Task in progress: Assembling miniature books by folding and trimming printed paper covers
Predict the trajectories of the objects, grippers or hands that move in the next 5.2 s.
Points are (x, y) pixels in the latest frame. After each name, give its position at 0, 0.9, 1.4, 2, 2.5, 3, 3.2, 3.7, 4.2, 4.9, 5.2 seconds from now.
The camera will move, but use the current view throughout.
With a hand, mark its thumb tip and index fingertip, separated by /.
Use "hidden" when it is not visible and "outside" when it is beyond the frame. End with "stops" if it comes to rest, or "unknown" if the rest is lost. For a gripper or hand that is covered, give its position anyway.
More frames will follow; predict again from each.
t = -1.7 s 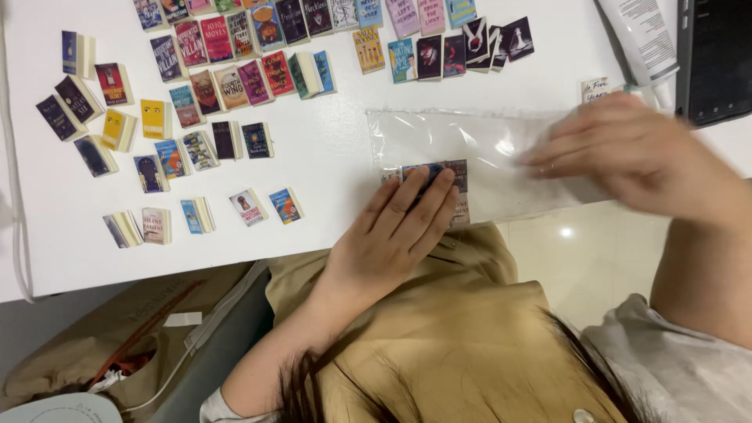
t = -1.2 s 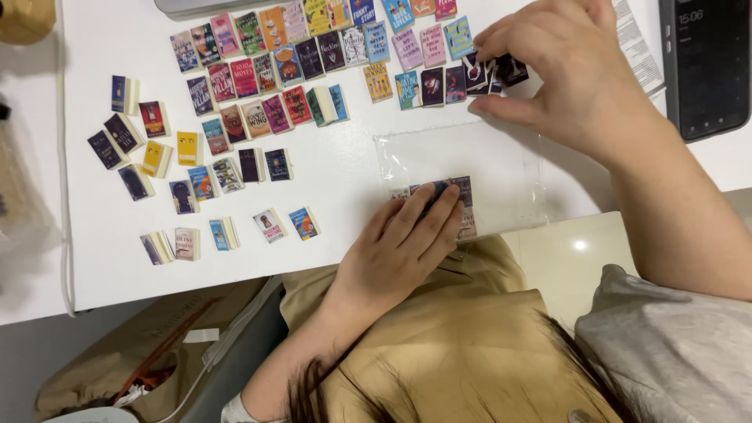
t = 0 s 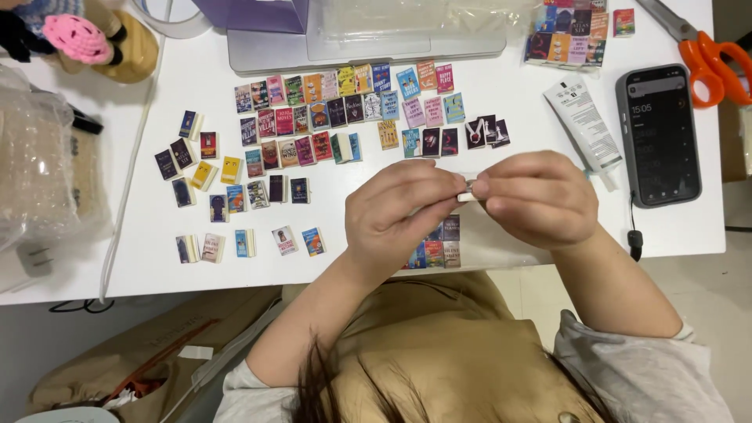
dark miniature book with hands and apple cover: (468, 189) (380, 139) (391, 146) (409, 149) (417, 165) (396, 159) (391, 156) (366, 149) (378, 155) (373, 159) (393, 169)
dark miniature book with hands and apple cover: (475, 134) hidden hidden hidden hidden (464, 125) (466, 123) (455, 129) stops
dark miniature book with red and white flower cover: (430, 141) (430, 141) (430, 138) (443, 161) (437, 170) (416, 158) (412, 155) (387, 143) (398, 149) (399, 151) (408, 154)
dark miniature book with white chess piece cover: (498, 133) hidden hidden hidden hidden (490, 129) (491, 128) (483, 134) (489, 128) (489, 138) (485, 141)
left hand: (459, 198)/(461, 186) (384, 152)/(361, 130) (392, 158)/(387, 123) (401, 163)/(396, 122) (427, 177)/(418, 145) (414, 165)/(398, 139) (411, 164)/(393, 137) (387, 150)/(367, 132) (399, 156)/(383, 143) (396, 155)/(391, 129) (386, 146)/(404, 130)
right hand: (468, 188)/(483, 205) (424, 163)/(431, 129) (433, 150)/(433, 129) (454, 171)/(448, 154) (442, 183)/(449, 150) (473, 151)/(467, 114) (475, 142)/(470, 112) (477, 148)/(467, 117) (487, 142)/(485, 110) (482, 153)/(478, 120) (478, 157)/(472, 125)

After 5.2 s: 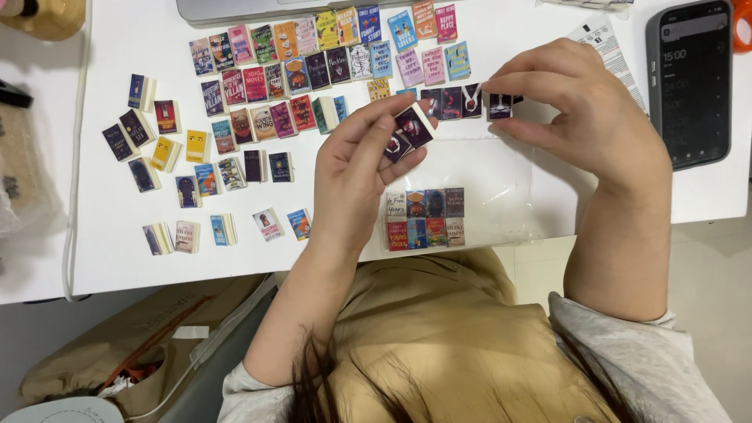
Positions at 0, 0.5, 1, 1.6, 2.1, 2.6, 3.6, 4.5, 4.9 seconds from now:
dark miniature book with hands and apple cover: (396, 146) (392, 141) (393, 140) (394, 142) (391, 146) (392, 167) (407, 176) stops
dark miniature book with red and white flower cover: (412, 126) (414, 121) (415, 121) (416, 122) (417, 130) (414, 155) (430, 168) stops
dark miniature book with white chess piece cover: (499, 106) (500, 104) (508, 97) (531, 79) (481, 117) (440, 147) (455, 166) (458, 159) (453, 163)
left hand: (388, 120)/(408, 98) (348, 110)/(407, 91) (355, 110)/(409, 92) (374, 115)/(407, 95) (429, 148)/(415, 101) (445, 162)/(435, 115) (457, 178)/(441, 109) (366, 127)/(441, 112) (426, 154)/(445, 109)
right hand: (492, 126)/(487, 88) (493, 122)/(488, 86) (506, 113)/(505, 77) (517, 99)/(544, 61) (479, 138)/(492, 99) (447, 167)/(448, 144) (446, 185)/(437, 150) (445, 178)/(446, 138) (442, 182)/(436, 145)

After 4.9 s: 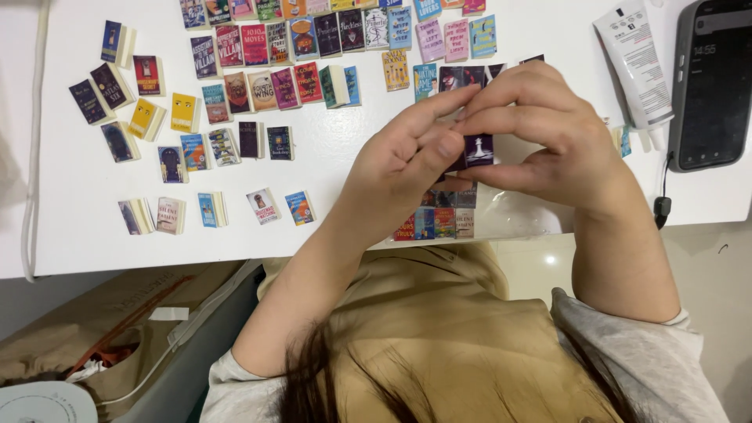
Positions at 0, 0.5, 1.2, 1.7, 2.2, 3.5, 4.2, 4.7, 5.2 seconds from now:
dark miniature book with hands and apple cover: (428, 164) (427, 167) (420, 157) (449, 163) (452, 150) (465, 161) (464, 165) (475, 125) (476, 136)
dark miniature book with white chess piece cover: (478, 149) (476, 142) hidden hidden (485, 134) (475, 121) (475, 122) hidden hidden
left hand: (457, 137)/(471, 89) (423, 97)/(471, 85) (377, 102)/(457, 74) (446, 122)/(477, 93) (390, 100)/(463, 77) (432, 109)/(472, 86) (429, 110)/(474, 84) (460, 143)/(474, 101) (454, 136)/(478, 119)
right hand: (462, 170)/(460, 128) (456, 162)/(460, 102) (434, 171)/(429, 158) (460, 139)/(458, 141) (426, 178)/(451, 116) (470, 138)/(477, 166) (470, 139)/(476, 171) (476, 131)/(488, 96) (483, 147)/(485, 99)

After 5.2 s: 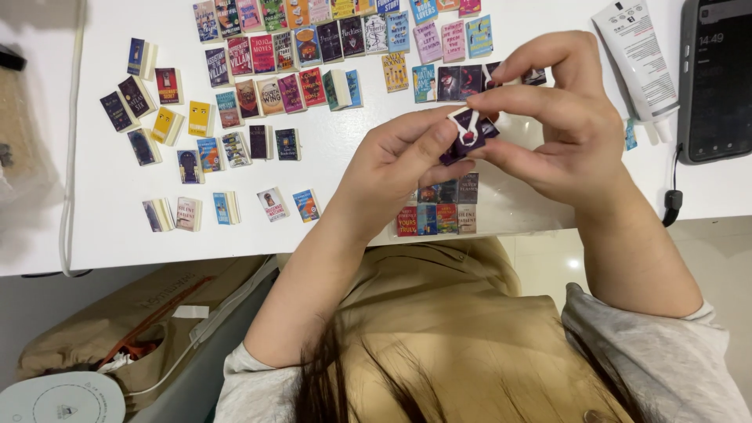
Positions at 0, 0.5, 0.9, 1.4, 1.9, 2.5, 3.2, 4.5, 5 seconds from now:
dark miniature book with hands and apple cover: (470, 130) (468, 147) (472, 150) (533, 67) (519, 85) (442, 157) (432, 153) (420, 154) (437, 170)
dark miniature book with red and white flower cover: hidden hidden hidden (435, 136) (434, 139) (447, 146) (462, 153) (452, 146) (454, 142)
dark miniature book with white chess piece cover: hidden hidden hidden (463, 116) (460, 120) (471, 116) (490, 138) stops
left hand: (448, 131)/(473, 114) (468, 158)/(488, 132) (468, 159)/(487, 130) (411, 100)/(469, 89) (409, 101)/(463, 89) (406, 106)/(457, 66) (460, 145)/(465, 75) (448, 145)/(467, 86) (456, 134)/(465, 70)
right hand: (476, 140)/(477, 94) (468, 158)/(464, 119) (456, 162)/(470, 131) (515, 82)/(562, 43) (499, 109)/(537, 57) (446, 174)/(434, 134) (470, 162)/(454, 128) (463, 154)/(453, 127) (458, 159)/(462, 123)

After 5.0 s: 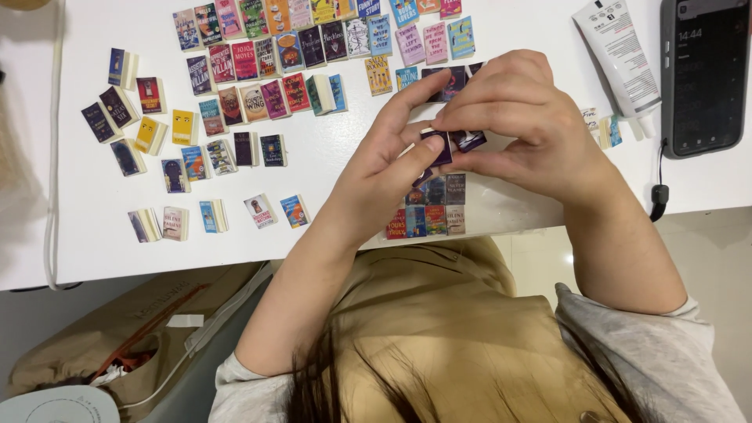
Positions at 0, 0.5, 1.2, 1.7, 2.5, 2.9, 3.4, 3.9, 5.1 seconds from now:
dark miniature book with hands and apple cover: (421, 175) (405, 170) (353, 131) (366, 140) (367, 138) (364, 139) (366, 143) (359, 145) (381, 161)
dark miniature book with hands and apple cover: (478, 81) (478, 81) (478, 81) (478, 81) (478, 81) (478, 81) (478, 86) (495, 83) (468, 91)
dark miniature book with red and white flower cover: (437, 147) (420, 132) (351, 99) (366, 110) (368, 108) (366, 109) (368, 113) (360, 113) (397, 150)
dark miniature book with white chess piece cover: (468, 139) (446, 122) (364, 67) (380, 81) (383, 80) (382, 79) (386, 83) (377, 83) (426, 160)
dark miniature book with white chess piece cover: hidden hidden (517, 66) (519, 74) (508, 77) (503, 83) stops
dark miniature book with red ribbon cover: (456, 82) (456, 82) (456, 82) (456, 82) (456, 82) (456, 82) (456, 82) (475, 87) (453, 151)
left hand: (438, 139)/(446, 75) (430, 126)/(439, 79) (288, 86)/(339, 49) (311, 90)/(353, 57) (310, 94)/(358, 56) (311, 99)/(359, 57) (308, 96)/(364, 58) (304, 95)/(353, 54) (440, 148)/(441, 136)
right hand: (441, 163)/(444, 128) (449, 172)/(450, 87) (524, 87)/(525, 39) (525, 90)/(525, 43) (512, 97)/(513, 51) (502, 102)/(511, 46) (463, 98)/(463, 60) (473, 99)/(486, 66) (456, 170)/(461, 123)

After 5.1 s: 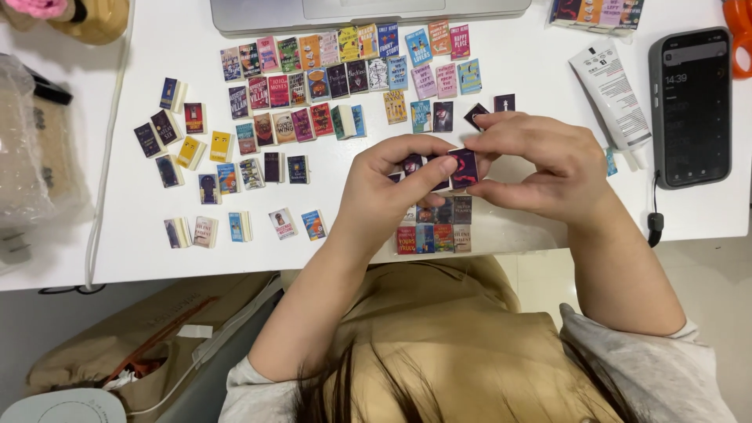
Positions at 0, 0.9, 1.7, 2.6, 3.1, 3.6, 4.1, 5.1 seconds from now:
dark miniature book with red and white flower cover: (412, 166) (381, 148) (381, 151) hidden hidden hidden hidden hidden
dark miniature book with white chess piece cover: (438, 175) hidden (413, 154) (426, 160) (425, 192) (424, 224) (434, 231) hidden
dark miniature book with red ribbon cover: (463, 168) (430, 130) (487, 143) (500, 150) (473, 192) (469, 213) (461, 214) (481, 243)
left hand: (451, 164)/(452, 155) (416, 140)/(413, 122) (412, 141)/(421, 132) (418, 142)/(435, 137) (471, 210)/(467, 197) (466, 222)/(464, 215) (458, 219)/(460, 213) (458, 247)/(466, 242)
right hand: (465, 185)/(471, 142) (471, 134)/(473, 119) (479, 163)/(475, 104) (486, 152)/(484, 122) (484, 182)/(483, 180) (480, 189)/(476, 196) (485, 205)/(476, 200) (480, 242)/(489, 233)

